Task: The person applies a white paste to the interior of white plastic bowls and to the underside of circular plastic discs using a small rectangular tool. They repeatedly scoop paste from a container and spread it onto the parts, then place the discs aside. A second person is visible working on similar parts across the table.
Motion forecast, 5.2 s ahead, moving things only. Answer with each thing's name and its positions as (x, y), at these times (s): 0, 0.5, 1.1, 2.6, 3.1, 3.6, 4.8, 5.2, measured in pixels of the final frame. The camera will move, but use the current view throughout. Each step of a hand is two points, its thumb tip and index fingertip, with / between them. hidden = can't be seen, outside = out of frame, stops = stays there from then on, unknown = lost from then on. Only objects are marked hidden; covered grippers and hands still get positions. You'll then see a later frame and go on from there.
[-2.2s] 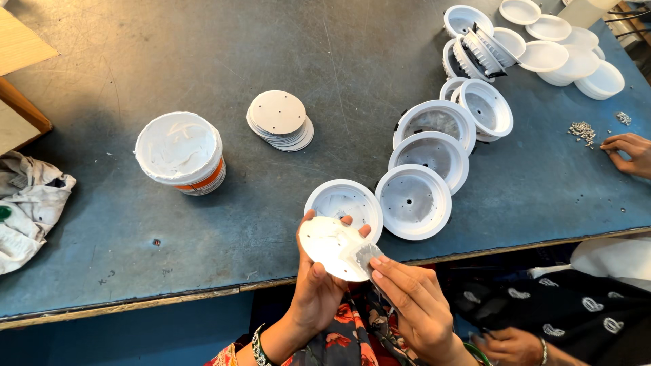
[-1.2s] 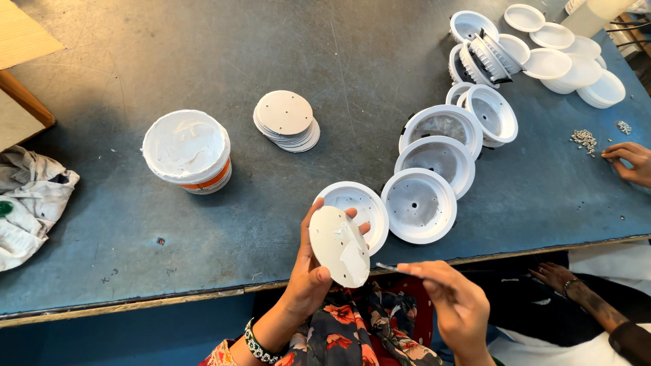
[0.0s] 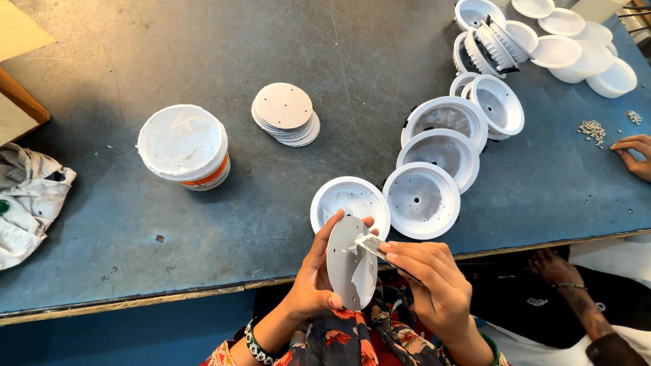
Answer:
round disc with small holes: (351, 262) (348, 260) (333, 241) (313, 114) (320, 134) (324, 126) stops
small rectangular scraper: (374, 246) (371, 262) (382, 280) hidden (184, 156) (214, 126) (205, 123) (226, 137)
left hand: (335, 304)/(342, 209) (337, 302)/(335, 209) (315, 269)/(323, 192) (300, 139)/(319, 110) (307, 142)/(318, 111) (297, 132)/(318, 108) (307, 144)/(327, 116) (301, 145)/(326, 116)
right hand: (399, 266)/(393, 253) (398, 281)/(389, 267) (417, 296)/(407, 284) (212, 140)/(198, 150) (200, 145)/(182, 144) (221, 121)/(214, 117) (202, 118)/(197, 114) (225, 130)/(223, 128)

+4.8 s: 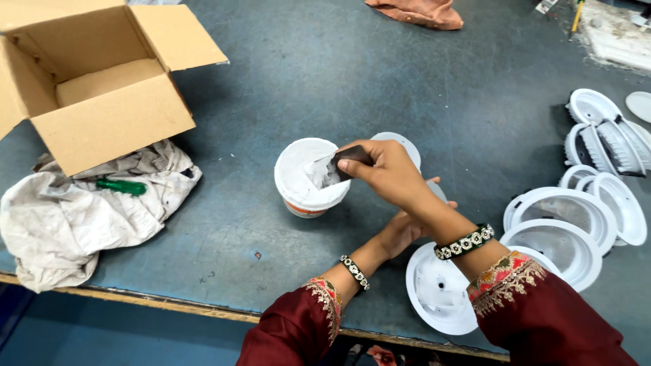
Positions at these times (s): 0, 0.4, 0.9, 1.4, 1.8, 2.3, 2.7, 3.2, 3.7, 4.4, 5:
round disc with small holes: (436, 193) (439, 195) (434, 218) (443, 234) (439, 231) (440, 233) (442, 234) (435, 229) (435, 229) (436, 227) (439, 232)
small rectangular scraper: (342, 166) (353, 181) (540, 215) (475, 248) (465, 232) (460, 242) (469, 236) (470, 238) (463, 235) (473, 241) (461, 230)
left hand: (424, 206)/(438, 178) (416, 205)/(436, 178) (413, 206)/(441, 181) (429, 233)/(452, 198) (426, 228)/(447, 197) (428, 233)/(448, 199) (429, 230)/(449, 198) (421, 214)/(447, 200) (420, 212)/(445, 200) (424, 215)/(444, 197) (431, 226)/(446, 200)
right hand: (343, 161)/(336, 156) (356, 176)/(351, 172) (552, 226)/(542, 214) (492, 264)/(487, 249) (479, 254)/(478, 239) (476, 266)/(472, 250) (489, 255)/(485, 242) (492, 258)/(486, 245) (481, 257)/(475, 243) (494, 264)/(491, 250) (479, 250)/(472, 236)

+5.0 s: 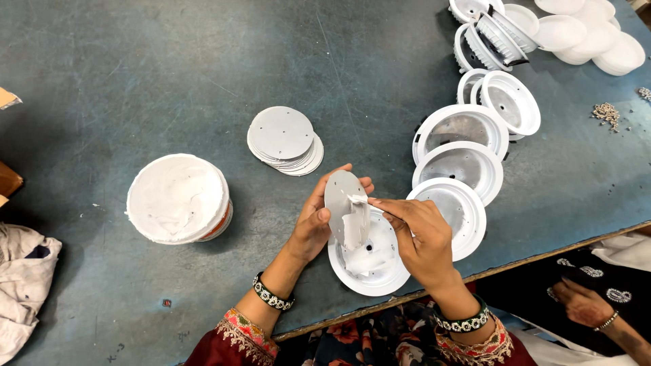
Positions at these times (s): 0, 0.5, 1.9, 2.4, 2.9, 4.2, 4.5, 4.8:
round disc with small holes: (346, 209) (340, 204) (337, 205) (331, 197) (334, 197) (352, 203) (350, 205) (358, 214)
small rectangular scraper: (365, 200) (370, 228) (367, 210) (379, 228) (364, 243) (378, 239) (395, 221) (392, 209)
left hand: (328, 212)/(348, 167) (317, 207)/(339, 162) (310, 203)/(344, 166) (305, 202)/(330, 162) (317, 207)/(330, 161) (335, 209)/(349, 161) (331, 209)/(354, 163) (339, 226)/(363, 171)
right hand: (390, 213)/(377, 203) (398, 238)/(385, 225) (389, 219)/(378, 210) (394, 235)/(392, 231) (386, 249)/(382, 243) (400, 255)/(394, 242) (416, 235)/(408, 223) (409, 221)/(402, 209)

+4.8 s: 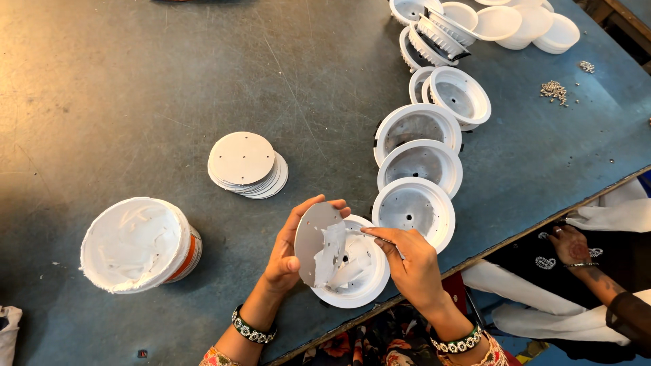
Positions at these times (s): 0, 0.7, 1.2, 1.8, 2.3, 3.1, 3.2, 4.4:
round disc with small holes: (319, 245) (322, 245) (332, 252) (329, 244) (334, 241) (329, 239) (329, 239) (335, 255)
small rectangular scraper: (358, 232) (366, 238) (344, 224) (350, 219) (342, 223) (328, 228) (327, 228) (364, 248)
left hand: (297, 263)/(322, 197) (304, 258)/(323, 194) (327, 282)/(333, 203) (324, 277)/(328, 197) (342, 276)/(329, 195) (319, 258)/(328, 196) (319, 258)/(327, 196) (302, 261)/(348, 205)
right hand: (377, 242)/(368, 230) (393, 250)/(385, 236) (361, 239)/(357, 222) (367, 232)/(363, 217) (354, 237)/(351, 219) (344, 248)/(336, 229) (343, 250)/(335, 231) (393, 270)/(385, 254)

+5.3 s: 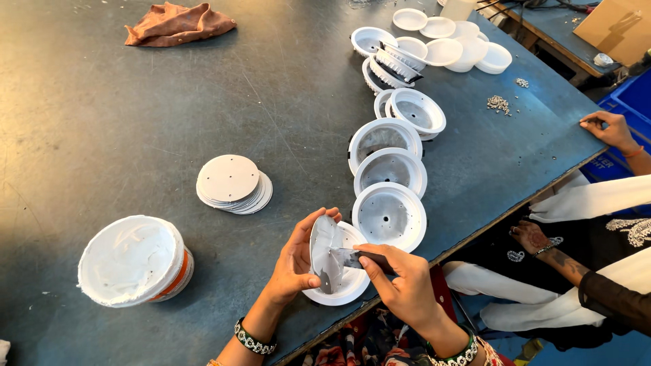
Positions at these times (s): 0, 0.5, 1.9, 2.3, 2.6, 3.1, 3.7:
round disc with small holes: (327, 254) (325, 252) (316, 253) (329, 247) (323, 260) (296, 262) (296, 262)
small rectangular scraper: (360, 259) (333, 257) (334, 259) (438, 247) (449, 240) (459, 246) (503, 267)
white plastic bowl housing: (337, 265) (337, 265) (337, 265) (337, 265) (337, 265) (337, 265) (308, 260)
left hand: (319, 285)/(324, 210) (296, 258)/(327, 210) (293, 253)/(316, 211) (359, 270)/(341, 205) (355, 278)/(347, 222) (368, 254)/(356, 230) (284, 263)/(275, 285)
right hand: (364, 259)/(358, 247) (359, 269)/(352, 258) (359, 269)/(354, 263) (456, 252)/(450, 242) (466, 238)/(460, 237) (477, 242)/(468, 239) (522, 272)/(514, 261)

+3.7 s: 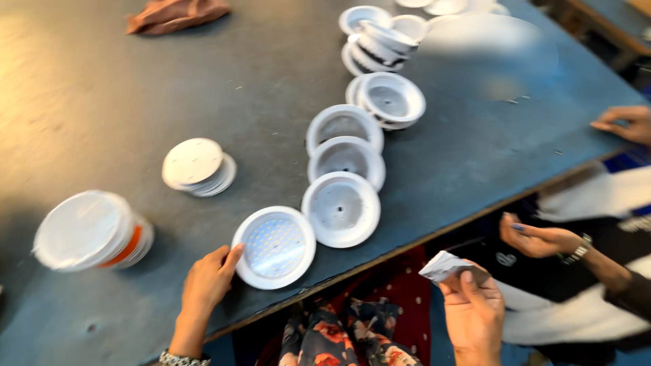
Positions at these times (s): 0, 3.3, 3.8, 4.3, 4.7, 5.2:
small rectangular scraper: (452, 269) (452, 247) (448, 237) (429, 238) (420, 236) (400, 225)
white plastic bowl housing: (273, 247) (605, 118) stops
white plastic bowl housing: (341, 209) (341, 209) (341, 209) (341, 209) (341, 209) (354, 225)
stained white rag: hidden hidden hidden hidden (71, 291) (68, 305)
right hand: (470, 276)/(466, 264) (470, 244)/(462, 236) (466, 236)/(457, 228) (449, 241)/(444, 232) (437, 238)/(432, 228) (414, 230)/(411, 220)

